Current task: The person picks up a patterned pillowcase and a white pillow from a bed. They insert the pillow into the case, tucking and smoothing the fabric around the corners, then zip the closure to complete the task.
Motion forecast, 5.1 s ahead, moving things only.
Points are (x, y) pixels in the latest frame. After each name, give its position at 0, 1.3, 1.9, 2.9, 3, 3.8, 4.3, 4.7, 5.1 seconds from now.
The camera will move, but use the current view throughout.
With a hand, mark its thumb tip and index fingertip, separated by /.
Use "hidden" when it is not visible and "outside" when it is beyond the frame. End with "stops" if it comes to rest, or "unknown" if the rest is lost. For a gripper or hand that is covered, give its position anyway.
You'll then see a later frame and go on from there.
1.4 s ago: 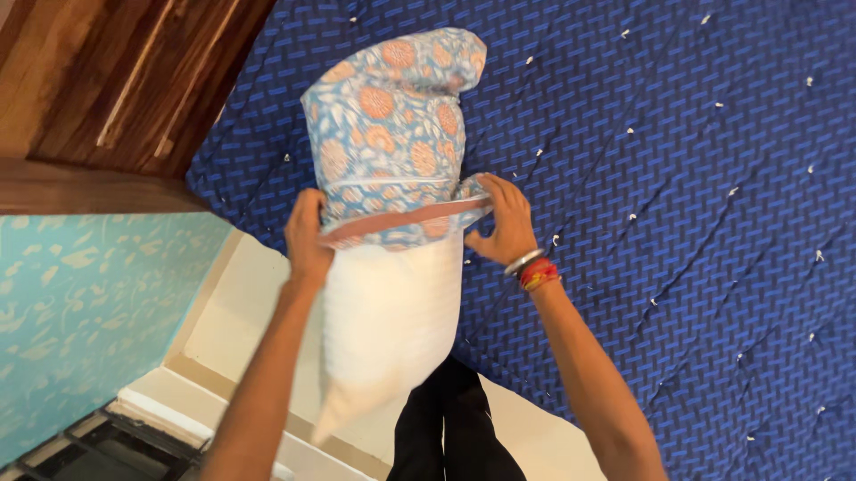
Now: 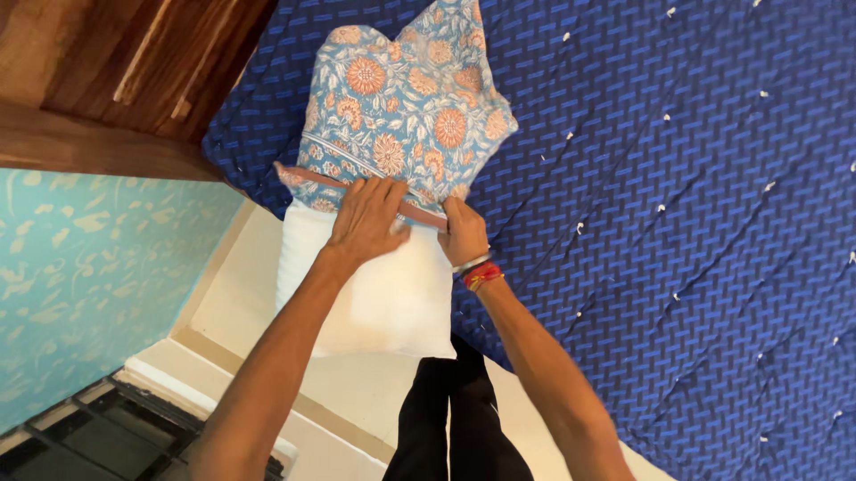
blue floral pillowcase: (399, 120) (473, 123) (500, 130) (515, 142) (514, 140) (501, 133) (435, 132) (405, 131) (410, 126)
white pillow: (372, 254) (417, 249) (492, 291) (486, 287) (487, 286) (486, 282) (431, 279) (407, 265) (405, 265)
left hand: (402, 226)/(400, 194) (474, 238)/(478, 220) (486, 254)/(449, 212) (467, 227)/(464, 214) (467, 228)/(464, 218) (464, 228)/(464, 225) (370, 235)/(366, 233) (373, 243)/(358, 210) (404, 230)/(403, 220)
right hand: (444, 227)/(443, 207) (502, 218)/(506, 200) (516, 246)/(517, 232) (513, 252)/(528, 240) (512, 246)/(526, 245) (503, 236)/(513, 234) (481, 248)/(488, 221) (459, 222)/(460, 214) (438, 249)/(442, 218)

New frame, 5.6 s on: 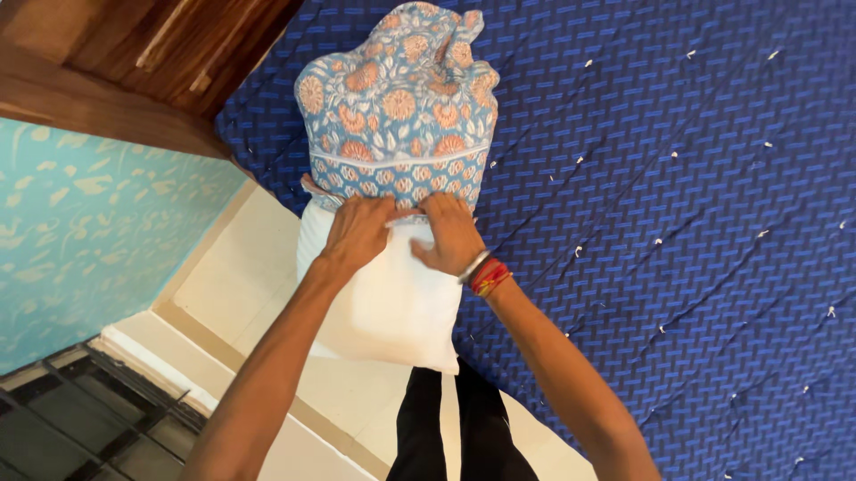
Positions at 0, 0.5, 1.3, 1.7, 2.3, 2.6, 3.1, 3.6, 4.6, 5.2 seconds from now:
blue floral pillowcase: (399, 114) (436, 111) (441, 97) (432, 122) (429, 106) (422, 130) (426, 141) (478, 157) (427, 103) (420, 115)
white pillow: (388, 247) (420, 245) (434, 236) (435, 262) (433, 247) (424, 261) (425, 278) (440, 301) (398, 226) (399, 241)
left hand: (386, 224)/(386, 213) (422, 220)/(427, 206) (428, 215)/(421, 187) (429, 218)/(423, 190) (405, 198)/(402, 188) (395, 226)/(396, 212) (404, 230)/(398, 230) (441, 240)/(408, 249) (419, 217)/(428, 173) (409, 216)/(405, 212)
right hand: (420, 239)/(425, 213) (447, 223)/(459, 219) (482, 219)/(488, 204) (453, 241)/(465, 222) (457, 185)/(456, 168) (439, 235)/(445, 198) (435, 253)/(445, 235) (465, 265)/(472, 258) (454, 210)/(454, 193) (416, 228)/(421, 219)

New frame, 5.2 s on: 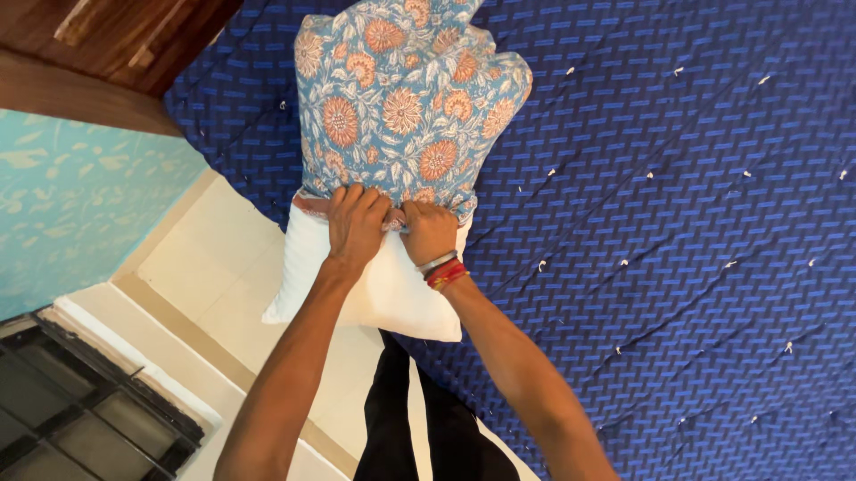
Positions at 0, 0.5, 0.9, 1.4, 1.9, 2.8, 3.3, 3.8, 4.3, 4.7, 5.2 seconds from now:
blue floral pillowcase: (401, 107) (379, 97) (393, 108) (379, 91) (377, 100) (409, 109) (391, 78) (386, 74) (391, 77) (427, 78) (473, 99)
white pillow: (383, 238) (367, 225) (395, 256) (386, 237) (395, 254) (385, 251) (369, 222) (351, 209) (352, 210) (388, 221) (401, 219)
left hand: (392, 212)/(387, 208) (387, 219)/(378, 178) (380, 230)/(370, 211) (368, 220)/(345, 180) (379, 214)/(361, 170) (339, 209)/(333, 190) (382, 248)/(369, 218) (411, 226)/(407, 194) (414, 233)/(401, 196) (405, 214)/(361, 158) (429, 260)/(427, 209)
right hand: (402, 224)/(406, 215) (458, 202)/(461, 190) (408, 231)/(431, 203) (399, 210)/(398, 198) (397, 213)/(395, 206) (445, 244)/(450, 226) (455, 192)/(456, 183) (415, 208)/(412, 202) (436, 201)/(446, 178) (439, 206)/(445, 198) (430, 190)/(436, 177)

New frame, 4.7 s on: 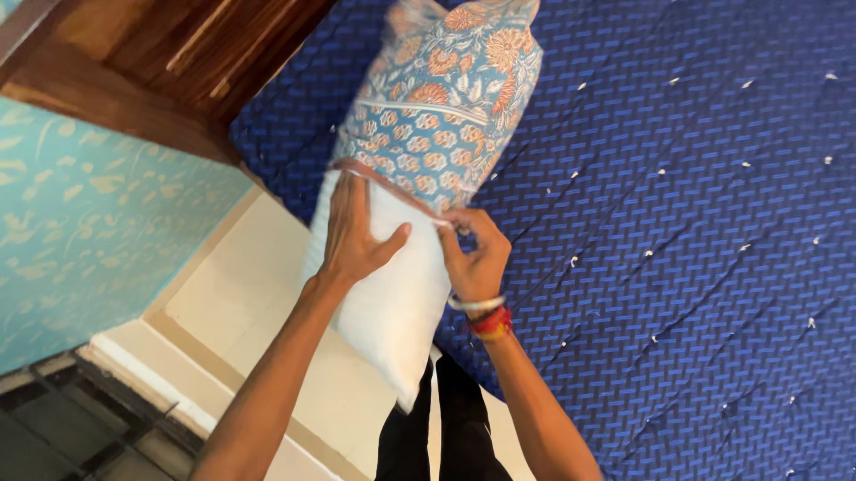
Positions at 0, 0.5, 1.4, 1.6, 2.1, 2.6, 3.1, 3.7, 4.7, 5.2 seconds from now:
blue floral pillowcase: (441, 104) (481, 128) (471, 125) (459, 128) (459, 121) (527, 150) (535, 166) (497, 160) (532, 154) (522, 148)
white pillow: (391, 234) (403, 233) (398, 223) (394, 233) (422, 228) (459, 256) (467, 262) (444, 270) (462, 261) (458, 257)
left hand: (407, 229)/(370, 172) (426, 275)/(430, 224) (430, 240)/(427, 205) (412, 256)/(402, 208) (391, 262)/(396, 215) (485, 287)/(493, 243) (488, 264)/(487, 245) (478, 320)/(483, 286) (470, 285)/(493, 242) (472, 286)/(493, 249)
right hand: (441, 223)/(447, 215) (433, 208)/(440, 196) (450, 237)/(462, 209) (456, 258)/(481, 222) (515, 216)/(513, 208) (511, 213)/(515, 206) (487, 258)/(497, 246) (530, 252)/(536, 237) (515, 222)/(514, 216) (505, 220)/(505, 219)

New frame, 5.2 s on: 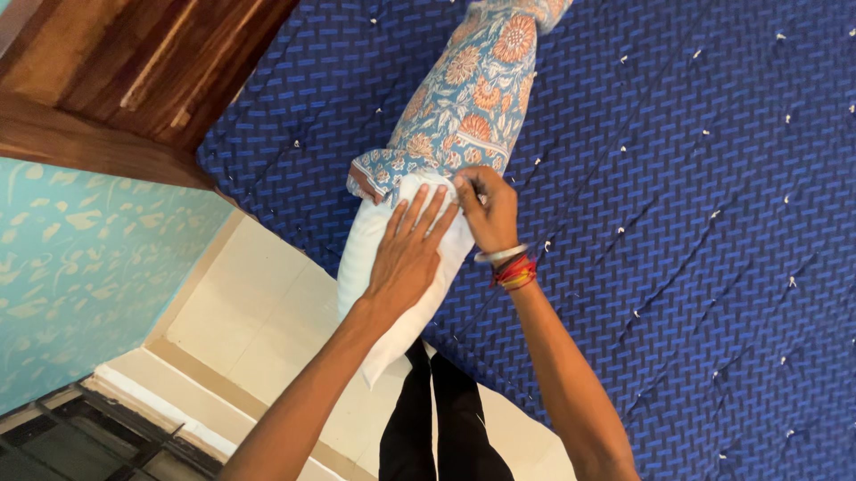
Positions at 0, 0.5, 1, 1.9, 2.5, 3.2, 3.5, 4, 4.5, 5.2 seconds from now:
blue floral pillowcase: (465, 102) (449, 114) (430, 100) (493, 146) (552, 163) (558, 163) (550, 167) (590, 171) (568, 171) (481, 140)
white pillow: (415, 220) (395, 235) (391, 227) (414, 234) (456, 251) (475, 243) (478, 239) (500, 260) (482, 267) (425, 269)
left hand: (433, 248)/(449, 208) (427, 233)/(424, 209) (400, 213)/(389, 185) (426, 262)/(425, 223) (501, 293)/(510, 258) (500, 264)/(500, 233) (503, 307)/(541, 289) (532, 323)/(555, 285) (500, 266)/(513, 235) (376, 234)/(374, 203)
right hand: (459, 178)/(460, 177) (418, 219)/(417, 214) (465, 210)/(471, 189) (453, 197)/(454, 192) (520, 252)/(522, 251) (550, 280)/(557, 274) (533, 279)/(545, 266) (572, 277)/(581, 269) (515, 279)/(518, 267) (490, 262)/(511, 221)

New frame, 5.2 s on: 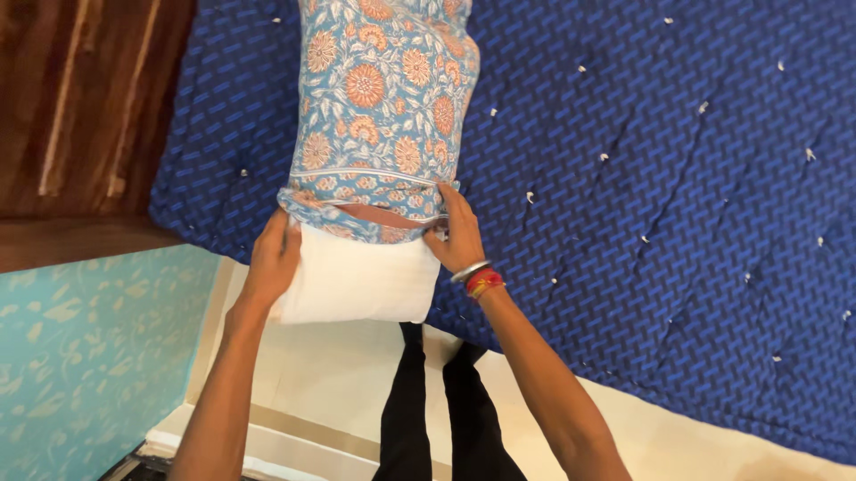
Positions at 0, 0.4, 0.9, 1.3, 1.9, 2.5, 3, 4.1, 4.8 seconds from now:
blue floral pillowcase: (383, 107) (390, 100) (400, 107) (401, 118) (395, 110) (414, 107) (410, 107) (416, 106) (433, 113)
white pillow: (361, 251) (356, 240) (347, 244) (343, 243) (340, 235) (394, 241) (392, 238) (396, 240) (392, 247)
left hand: (301, 228)/(292, 198) (385, 264)/(377, 234) (421, 252)/(415, 240) (425, 246)/(422, 234) (412, 263)/(419, 236) (397, 269)/(393, 216) (437, 271)/(421, 214) (438, 272)/(426, 212) (441, 232)/(436, 204)
right hand: (429, 230)/(441, 184) (439, 208)/(436, 191) (428, 248)/(418, 219) (438, 262)/(442, 236) (450, 205)/(448, 200) (435, 196)/(432, 175) (425, 203)/(415, 190) (441, 186)/(444, 178) (439, 217)/(434, 203)

